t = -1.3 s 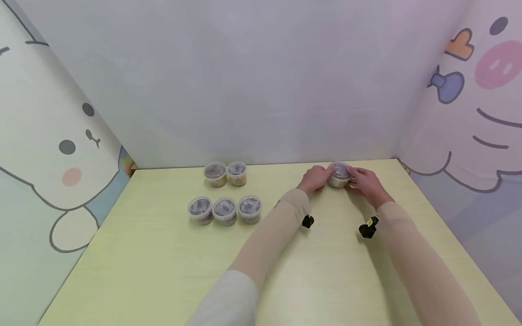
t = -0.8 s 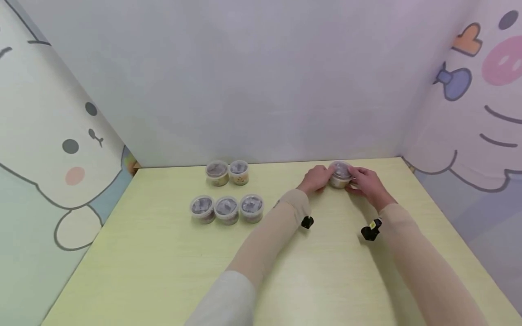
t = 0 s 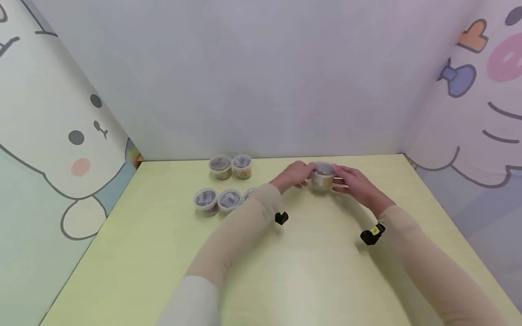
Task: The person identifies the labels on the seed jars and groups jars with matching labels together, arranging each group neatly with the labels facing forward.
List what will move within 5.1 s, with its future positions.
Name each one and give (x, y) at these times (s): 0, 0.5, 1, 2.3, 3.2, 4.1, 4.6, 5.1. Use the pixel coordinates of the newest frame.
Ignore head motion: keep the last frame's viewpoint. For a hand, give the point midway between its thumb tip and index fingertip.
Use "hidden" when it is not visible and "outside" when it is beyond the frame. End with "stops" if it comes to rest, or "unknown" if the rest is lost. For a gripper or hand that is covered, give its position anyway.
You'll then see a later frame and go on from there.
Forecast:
clear seed jar with yellow label: (322, 177) (297, 167) (280, 169) (273, 170) stops
left hand: (315, 171) (289, 159) (273, 163) (268, 168) (267, 169) (265, 165) stops
right hand: (334, 167) (307, 163) (289, 163) (280, 165) (278, 162) stops

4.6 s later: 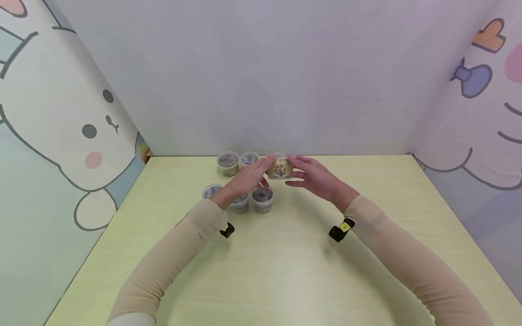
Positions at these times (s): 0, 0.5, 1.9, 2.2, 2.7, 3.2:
clear seed jar with yellow label: (280, 167) (278, 166) (274, 154) (273, 159) (274, 161) hidden
right hand: (287, 159) (286, 159) (279, 146) (278, 152) (277, 157) unknown

